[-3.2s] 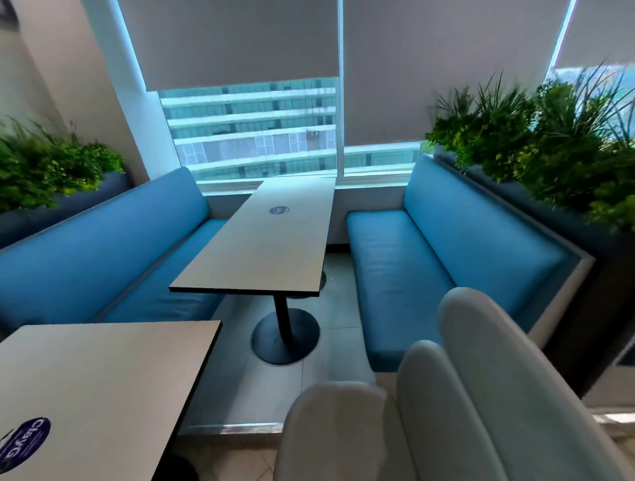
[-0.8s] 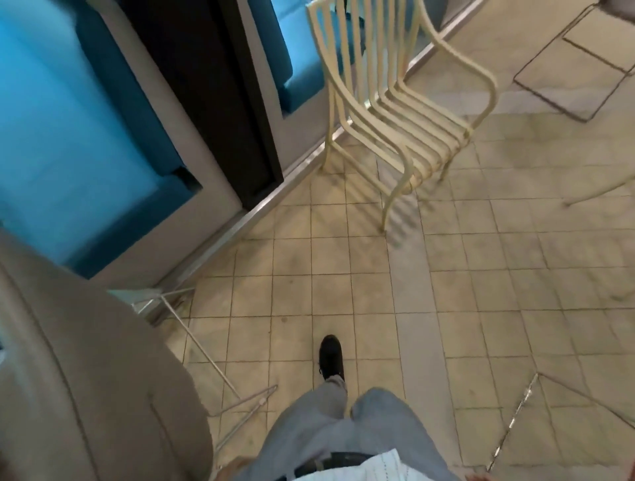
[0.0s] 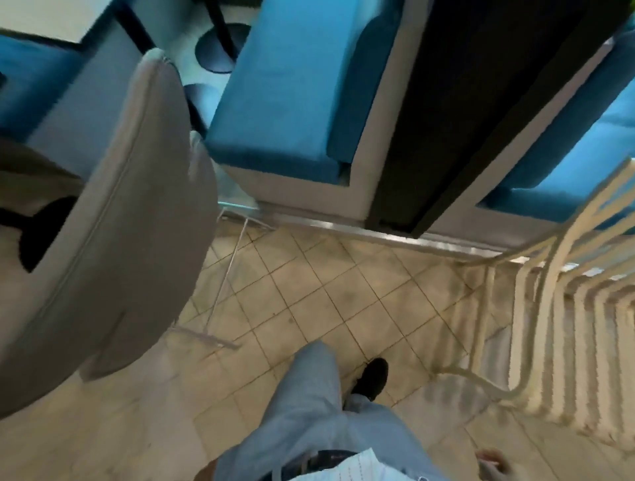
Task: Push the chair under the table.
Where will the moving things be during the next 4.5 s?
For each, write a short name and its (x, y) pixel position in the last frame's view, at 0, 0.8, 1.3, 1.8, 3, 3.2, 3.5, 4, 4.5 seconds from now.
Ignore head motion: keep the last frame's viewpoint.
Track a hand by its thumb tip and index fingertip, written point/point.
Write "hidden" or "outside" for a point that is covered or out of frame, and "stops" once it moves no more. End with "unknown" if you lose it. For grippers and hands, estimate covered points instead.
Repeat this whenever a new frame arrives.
gray upholstered chair: (124, 253) (124, 253) (141, 240) (109, 236) (63, 220) (63, 220) (59, 224) (53, 227) (33, 219)

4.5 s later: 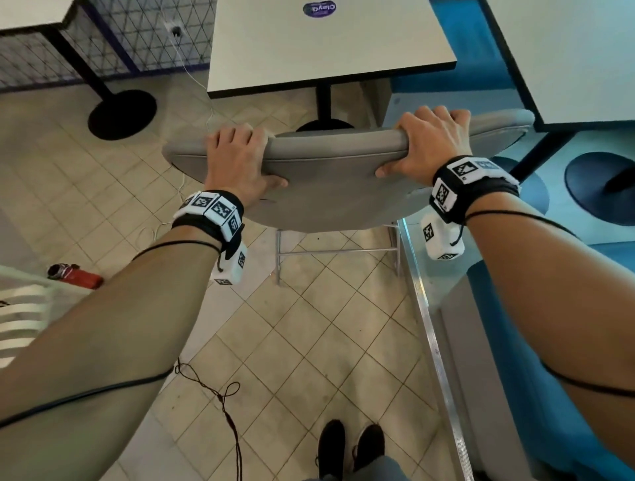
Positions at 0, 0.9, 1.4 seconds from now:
gray upholstered chair: (335, 184) (335, 128) (326, 92)
left hand: (287, 182)/(262, 144) (298, 120)/(272, 83) (289, 78)/(264, 45)
right hand: (375, 170)/(400, 136) (373, 100)/(392, 70) (356, 61)/(374, 35)

